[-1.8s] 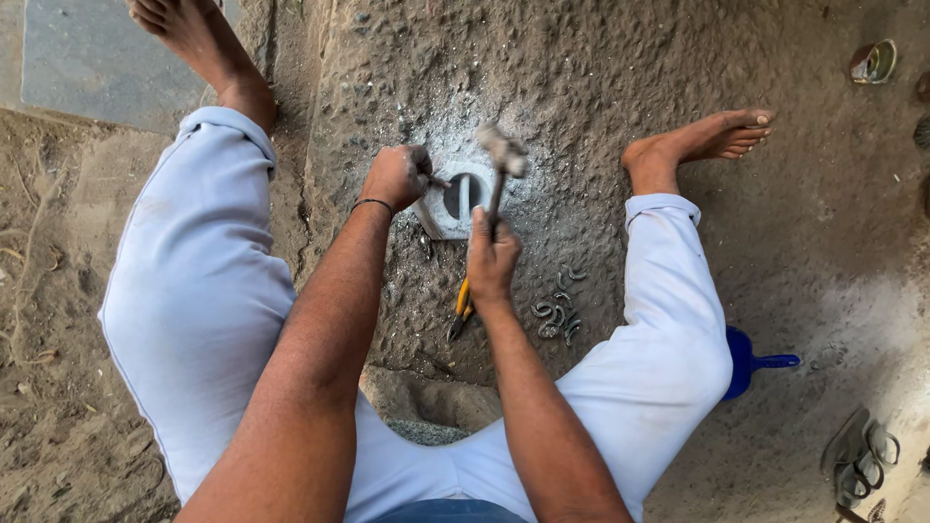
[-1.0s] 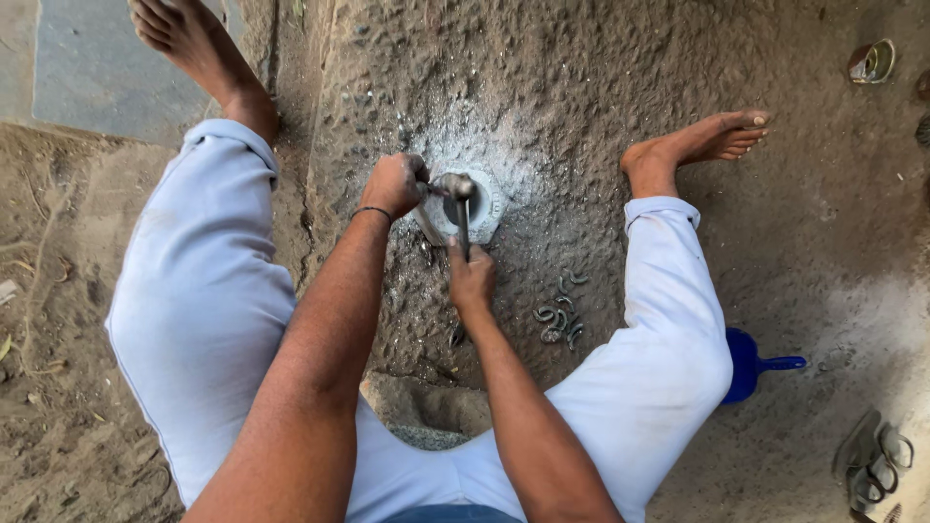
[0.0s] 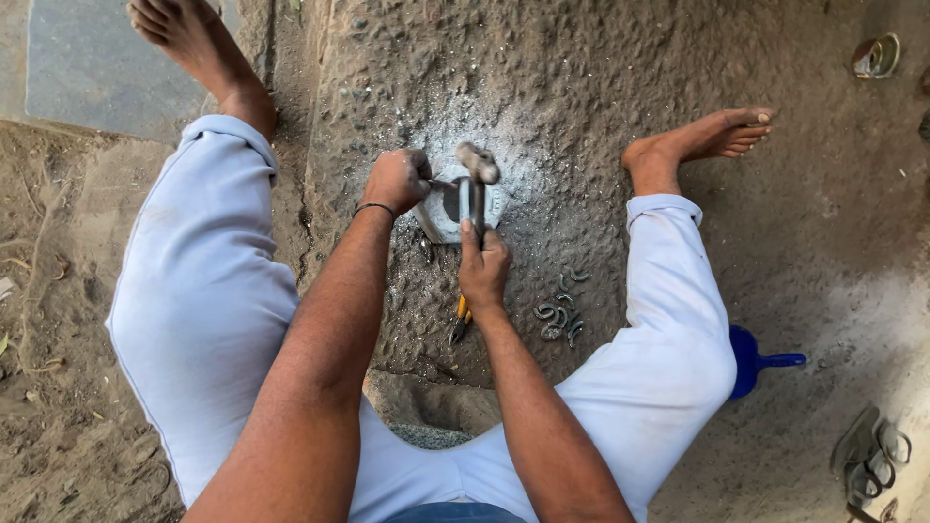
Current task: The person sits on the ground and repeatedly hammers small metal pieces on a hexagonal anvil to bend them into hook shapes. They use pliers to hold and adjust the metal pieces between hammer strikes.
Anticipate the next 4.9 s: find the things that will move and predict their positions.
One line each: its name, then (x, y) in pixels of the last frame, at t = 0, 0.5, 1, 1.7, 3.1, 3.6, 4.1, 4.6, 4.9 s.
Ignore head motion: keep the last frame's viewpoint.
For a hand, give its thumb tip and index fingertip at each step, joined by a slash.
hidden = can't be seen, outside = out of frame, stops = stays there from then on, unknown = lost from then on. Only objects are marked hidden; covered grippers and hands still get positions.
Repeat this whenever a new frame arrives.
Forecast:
hammer with a metal handle: (478, 200) (481, 193) (455, 219) (466, 212) (462, 219) (467, 216) (453, 235) (429, 279) (429, 279)
small thin metal strip: (442, 183) (441, 187) (433, 185) (439, 186) (428, 186) (429, 186) (430, 183) (473, 188) (498, 206)
left hand: (428, 181)/(431, 173) (423, 181)/(430, 174) (427, 179)/(430, 172) (428, 183)/(433, 176) (419, 180)/(423, 172) (413, 181)/(422, 177) (416, 179)/(421, 174) (477, 184)/(468, 180) (484, 199)/(493, 178)
right hand: (464, 220)/(463, 244) (467, 217)/(463, 238) (443, 236)/(451, 258) (459, 222)/(459, 247) (450, 228)/(453, 259) (455, 230)/(455, 260) (439, 248)/(442, 268) (487, 184)/(476, 188) (510, 189)/(505, 193)

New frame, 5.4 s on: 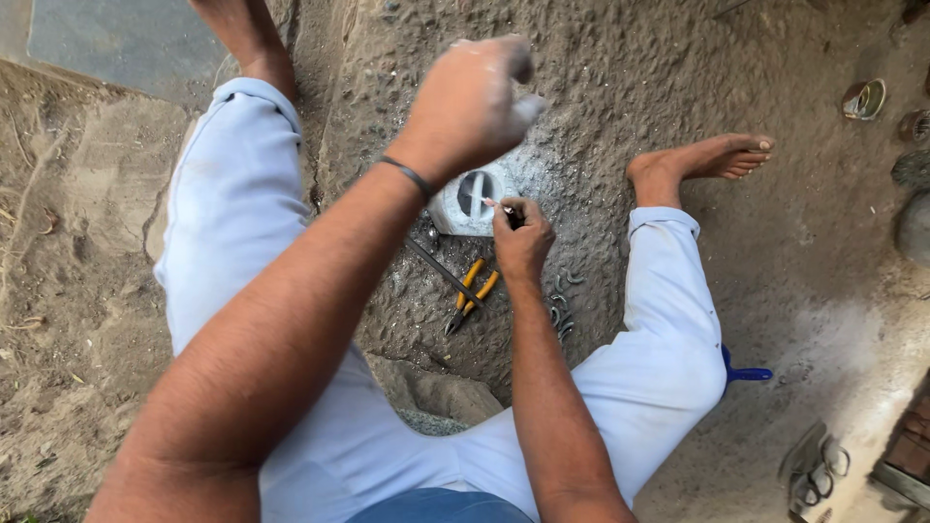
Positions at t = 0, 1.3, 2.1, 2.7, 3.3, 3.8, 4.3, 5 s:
small thin metal strip: (496, 205) (477, 217) (472, 217) (571, 168) (477, 221) (786, 282) (665, 396) hidden
left hand: (538, 98)/(523, 74) (532, 114)/(520, 95) (517, 117)/(504, 109) (554, 170)/(562, 154) (519, 149)/(518, 96) (464, 127)/(456, 87) (407, 157)/(404, 133) (355, 215)/(352, 193)
right hand: (501, 209)/(507, 205) (475, 213)/(486, 213) (474, 219)/(484, 218) (563, 184)/(583, 178) (476, 215)/(488, 220) (783, 308)/(789, 311) (649, 407)/(646, 409) (534, 334)/(538, 341)

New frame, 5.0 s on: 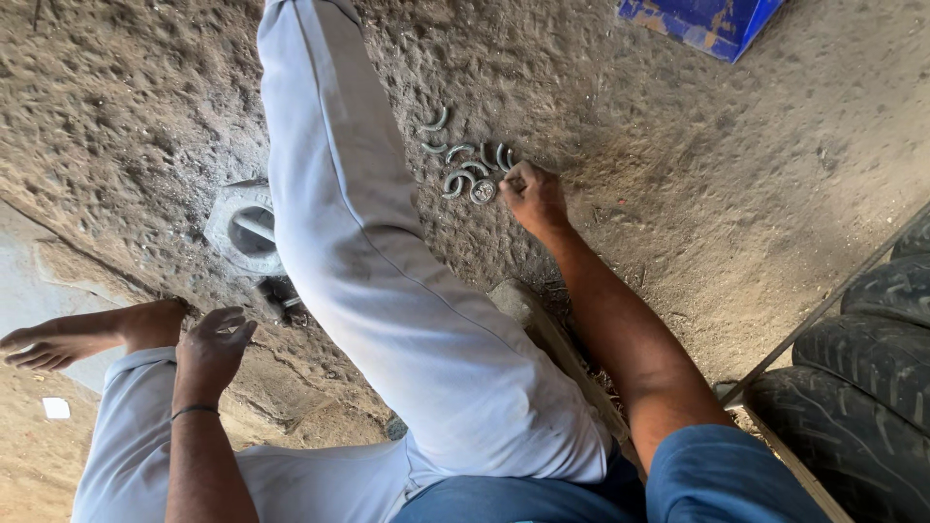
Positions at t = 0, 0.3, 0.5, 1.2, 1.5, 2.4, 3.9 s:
hammer with a metal handle: (292, 302) (292, 302) (292, 302) (292, 302) (292, 302) (292, 302) (317, 281)
small curved metal piece: (510, 158) (510, 158) (510, 158) (498, 152) (500, 126) outside (178, 287)
left hand: (252, 324)/(240, 311) (263, 322)/(250, 308) (271, 321)/(259, 305) (280, 312)/(267, 299) (252, 307)/(239, 289) (50, 267)/(118, 253) (215, 255)/(208, 245)
right hand: (497, 176)/(506, 176) (469, 198)/(479, 181) (458, 202)/(456, 186) (498, 151)/(499, 149) (498, 135)/(494, 122) (127, 229)/(105, 202) (337, 277)/(338, 257)

